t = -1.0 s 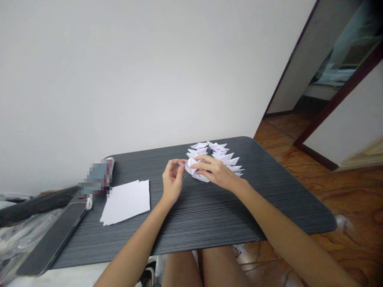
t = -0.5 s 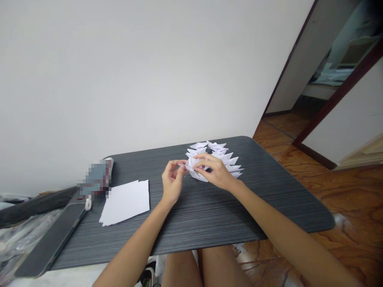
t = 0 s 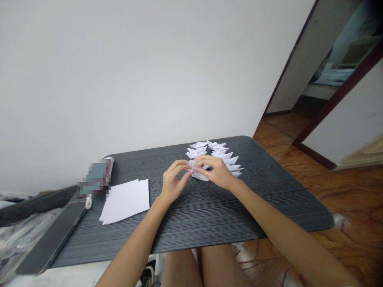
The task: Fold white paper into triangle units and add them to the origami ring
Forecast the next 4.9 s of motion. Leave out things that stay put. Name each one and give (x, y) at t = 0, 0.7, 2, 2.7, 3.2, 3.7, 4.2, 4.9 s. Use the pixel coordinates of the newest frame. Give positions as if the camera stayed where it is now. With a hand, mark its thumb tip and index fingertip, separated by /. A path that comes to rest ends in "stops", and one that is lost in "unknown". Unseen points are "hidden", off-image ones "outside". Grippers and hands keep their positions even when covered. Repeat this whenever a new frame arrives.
left hand: (192, 172)/(192, 171) (191, 171)/(190, 171) (194, 172)/(197, 173) (191, 173)/(196, 168) (185, 166)/(182, 167) (194, 172)/(194, 180) (162, 156)/(176, 162) (180, 163)/(181, 164)
right hand: (195, 169)/(194, 169) (195, 169)/(200, 169) (197, 171)/(194, 173) (197, 170)/(192, 173) (197, 165)/(197, 169) (193, 173)/(197, 176) (199, 168)/(203, 175) (202, 159)/(195, 160)

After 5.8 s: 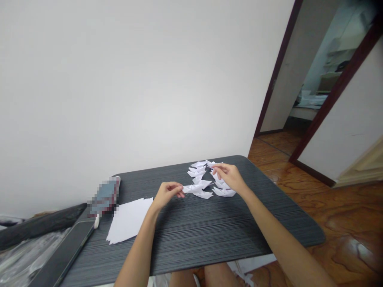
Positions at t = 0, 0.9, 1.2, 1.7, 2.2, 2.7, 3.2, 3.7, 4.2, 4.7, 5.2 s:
folded white paper boat: (192, 188) (203, 190) (202, 190) (201, 191) (201, 191) (201, 191) (201, 191) (201, 191) (201, 191) hidden hidden
folded white paper boat: (203, 195) (203, 195) (203, 195) (208, 207) (204, 200) stops
white paper sheet: (131, 218) (131, 218) (131, 218) (131, 218) (131, 218) (131, 218) (136, 217) (136, 218) (134, 223) (186, 180) (192, 178)
left hand: (184, 188)/(185, 190) (200, 194)/(200, 198) (198, 197)/(197, 196) (195, 200)/(196, 201) (192, 195)/(193, 199) (154, 219)/(158, 211) (131, 242)/(135, 227) (127, 243)/(134, 229) (122, 227)/(128, 217) (170, 188)/(169, 188) (169, 164)/(185, 175)
right hand: (214, 169)/(211, 169) (237, 194)/(232, 187) (240, 193)/(237, 186) (215, 212)/(210, 201) (212, 200)/(209, 194) (218, 204)/(214, 198) (208, 213)/(202, 208) (198, 225)/(193, 227) (162, 223)/(158, 212) (186, 179)/(186, 173) (197, 174)/(191, 172)

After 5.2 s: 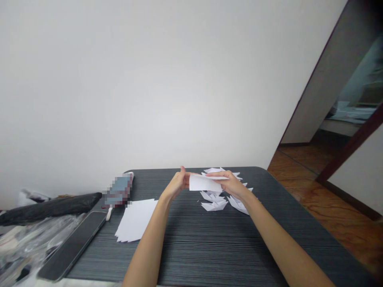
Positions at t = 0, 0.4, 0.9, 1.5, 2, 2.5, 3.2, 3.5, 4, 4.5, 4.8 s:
white paper sheet: (206, 183) (208, 189) (208, 193) (210, 200) (209, 197) (209, 199) (211, 195) (211, 195) (212, 197) stops
left hand: (185, 166)/(199, 179) (206, 191)/(208, 195) (200, 177)/(209, 183) (212, 188)/(211, 183) (210, 188)/(209, 185) (210, 188)/(209, 186) (208, 187)/(208, 180) (208, 186)/(209, 187) (207, 185)/(207, 181) stops
right hand: (212, 181)/(206, 177) (220, 182)/(208, 172) (214, 187)/(216, 191) (212, 192)/(212, 193) (218, 192)/(215, 192) (215, 191)/(213, 192) (212, 183)/(211, 184) stops

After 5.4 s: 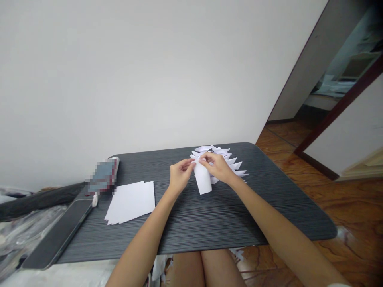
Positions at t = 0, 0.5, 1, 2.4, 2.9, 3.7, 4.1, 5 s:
white paper sheet: (203, 177) (202, 177) (203, 176) (192, 169) (190, 164) (205, 165) (200, 172) (202, 167)
left hand: (196, 164)/(196, 160) (196, 164)/(195, 160) (195, 163)/(195, 160) (181, 156)/(180, 156) (177, 154)/(176, 152) (169, 154)/(171, 156) (199, 165)/(199, 168) (191, 162)/(193, 162)
right hand: (200, 161)/(199, 163) (200, 161)/(199, 163) (200, 160)/(203, 163) (201, 178)/(202, 178) (196, 166)/(197, 172) (211, 160)/(213, 168) (205, 152)/(205, 156) (204, 162)/(201, 164)

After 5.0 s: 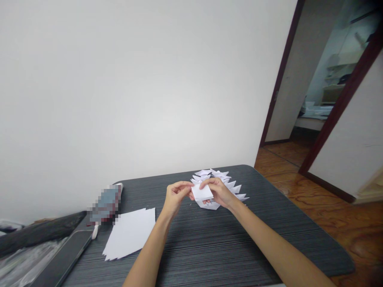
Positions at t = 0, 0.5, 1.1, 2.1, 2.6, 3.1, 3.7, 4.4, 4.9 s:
white paper sheet: (202, 192) (199, 194) (199, 186) (204, 195) (204, 197) (205, 198) (199, 202) (195, 200) (201, 190)
left hand: (191, 188)/(194, 187) (194, 188)/(194, 187) (197, 190)/(198, 181) (200, 191)/(203, 199) (202, 190)/(205, 205) (200, 190)/(200, 204) (198, 193)/(194, 203) (191, 188)/(193, 195) (196, 189)/(198, 180)
right hand: (203, 187)/(200, 189) (200, 187)/(195, 185) (200, 181)/(201, 184) (200, 182)/(199, 185) (199, 184)/(198, 187) (198, 184)/(197, 188) (194, 190)/(197, 198) (195, 193)/(197, 201) (201, 184)/(205, 192)

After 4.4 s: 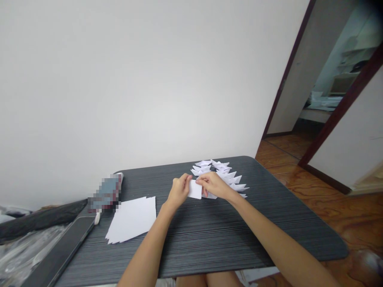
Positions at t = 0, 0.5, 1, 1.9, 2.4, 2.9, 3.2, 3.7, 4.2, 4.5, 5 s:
white paper sheet: (195, 189) (202, 180) (201, 184) (199, 177) (198, 175) (200, 176) (200, 176) (199, 175) (199, 176) (201, 177) (203, 178)
left hand: (192, 178)/(193, 185) (197, 178)/(199, 169) (196, 179)/(197, 178) (191, 176)/(192, 174) (192, 177)/(193, 175) (193, 176)/(192, 176) (191, 174)/(193, 175) (193, 175)/(194, 177) (193, 178)/(194, 178) (194, 177)/(197, 177) (197, 179)/(199, 179)
right hand: (196, 182)/(198, 190) (202, 173)/(206, 181) (200, 174)/(199, 176) (199, 181)/(193, 180) (200, 174)/(198, 174) (200, 171)/(200, 170) (202, 169)/(206, 173) (200, 172)/(199, 170) (197, 176)/(196, 177) (199, 172)/(198, 175) (199, 173)/(201, 174)

